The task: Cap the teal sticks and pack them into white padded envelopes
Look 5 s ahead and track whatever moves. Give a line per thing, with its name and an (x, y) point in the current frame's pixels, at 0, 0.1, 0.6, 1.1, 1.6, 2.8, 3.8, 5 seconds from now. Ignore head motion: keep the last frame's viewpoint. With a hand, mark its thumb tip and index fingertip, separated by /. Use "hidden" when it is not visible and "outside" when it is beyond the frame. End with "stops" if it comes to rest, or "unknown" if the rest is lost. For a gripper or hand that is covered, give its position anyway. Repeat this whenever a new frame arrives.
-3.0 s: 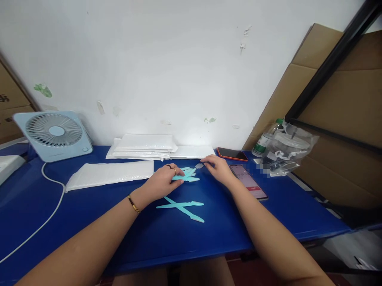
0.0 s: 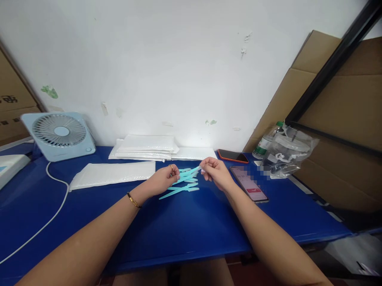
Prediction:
white padded envelope: (114, 173) (114, 173) (114, 173) (114, 173) (114, 173) (165, 213) (156, 186) (165, 214)
bunch of teal sticks: (186, 179) (186, 179) (184, 180) (188, 180) (176, 172) (202, 168) (237, 174) (235, 181)
left hand: (183, 176)/(178, 178) (182, 175)/(178, 177) (178, 185)/(178, 174) (181, 185)/(182, 179) (185, 177)/(183, 178) (149, 219)/(160, 225) (158, 192)/(162, 181) (161, 214)/(179, 199)
right hand: (201, 166)/(201, 166) (198, 169)/(198, 170) (192, 191)/(185, 171) (195, 183)/(189, 175) (173, 159)/(174, 163) (200, 172)/(204, 171) (231, 173)/(233, 172) (228, 180)/(232, 181)

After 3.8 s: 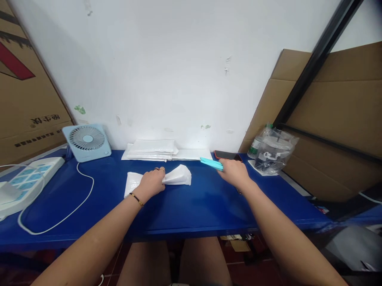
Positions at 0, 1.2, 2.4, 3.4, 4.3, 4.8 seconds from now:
white padded envelope: (159, 179) (163, 194) (171, 188) (168, 187) (167, 200) (166, 195)
bunch of teal sticks: (213, 164) (212, 170) hidden (192, 190) hidden hidden
left hand: (161, 184)/(164, 176) (160, 194)/(175, 187) (183, 195)/(185, 180) (188, 197)/(191, 186) (156, 231)/(167, 220) (161, 223)/(165, 216)
right hand: (219, 168)/(221, 168) (217, 174)/(220, 175) (204, 189)/(189, 170) (196, 178)/(187, 170) (191, 227)/(181, 219) (180, 210)/(181, 211)

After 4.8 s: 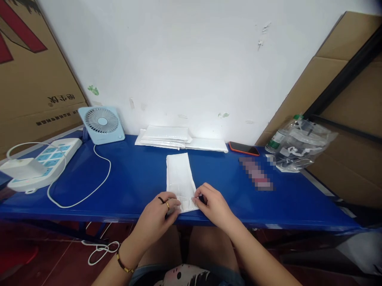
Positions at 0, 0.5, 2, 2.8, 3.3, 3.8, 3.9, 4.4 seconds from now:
white padded envelope: (181, 183) (192, 166) (210, 140) stops
white padded envelope: (166, 133) (166, 133) (164, 131) (182, 145) (174, 129) (159, 101) (164, 108) (163, 151)
bunch of teal sticks: hidden hidden hidden (207, 169) (195, 168) (186, 170) (185, 170) (195, 173)
left hand: (177, 209)/(181, 203) (193, 178)/(197, 168) (162, 141)/(167, 142) (182, 141)/(177, 134) (179, 127)/(171, 115) (175, 107)/(164, 87) (178, 115)/(166, 92) (177, 163)/(176, 144)
right hand: (196, 199)/(196, 200) (214, 171)/(208, 167) (187, 143)/(183, 140) (199, 182)/(196, 156) (194, 179)/(191, 160) (194, 178)/(190, 163) (194, 177)/(189, 164) (210, 160)/(208, 161)

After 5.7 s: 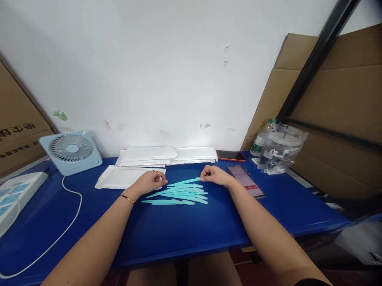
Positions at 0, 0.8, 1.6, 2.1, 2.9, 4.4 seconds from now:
left hand: (167, 181)/(164, 183) (174, 180)/(173, 178) (171, 189)/(167, 190) (182, 180)/(179, 182) (179, 188)/(175, 188) (178, 191)/(174, 192)
right hand: (202, 179)/(202, 179) (200, 178)/(201, 176) (196, 178)/(197, 179) (192, 179)/(193, 181) (188, 187)/(190, 186) (190, 190)/(192, 189)

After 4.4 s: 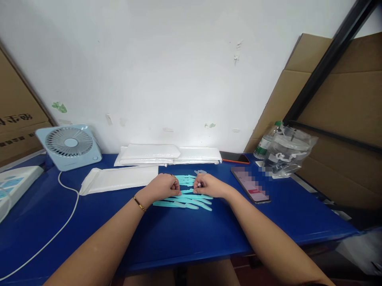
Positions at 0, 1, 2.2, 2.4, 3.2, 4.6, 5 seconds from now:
left hand: (180, 193)/(177, 193) (180, 181)/(176, 184) (181, 196)/(180, 193) (182, 194)/(179, 196) (179, 187)/(176, 184) (182, 187)/(178, 187) (183, 203)/(180, 199)
right hand: (194, 192)/(195, 191) (201, 184)/(203, 183) (202, 173)/(202, 176) (199, 182)/(201, 186) (203, 177)/(203, 178) (194, 182)/(194, 183) (201, 173)/(200, 174)

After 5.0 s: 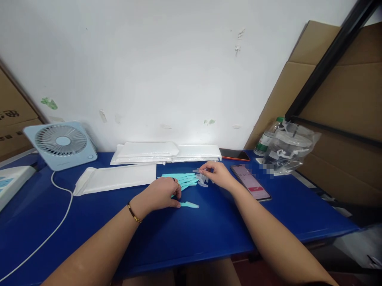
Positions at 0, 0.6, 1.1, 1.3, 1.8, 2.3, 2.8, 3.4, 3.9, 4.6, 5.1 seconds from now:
bunch of teal sticks: (184, 180) (184, 180) (184, 180) (184, 180) (183, 179) (189, 194) (185, 202) stops
left hand: (182, 203)/(179, 198) (177, 176)/(175, 180) (178, 173)/(174, 179) (178, 173)/(175, 179) (183, 180)/(180, 171) (184, 201)/(189, 189) (184, 192)/(181, 195) (177, 180)/(176, 182) (177, 178)/(174, 181) (177, 177)/(174, 180) (179, 179)/(177, 182)
right hand: (200, 172)/(199, 172) (207, 164)/(205, 163) (200, 166)/(197, 169) (199, 166)/(197, 169) (201, 167)/(199, 169) (197, 171)/(196, 170) (201, 183)/(202, 181) (203, 168)/(202, 166) (201, 172)/(199, 171) (200, 177)/(194, 175) (195, 179)/(188, 178)

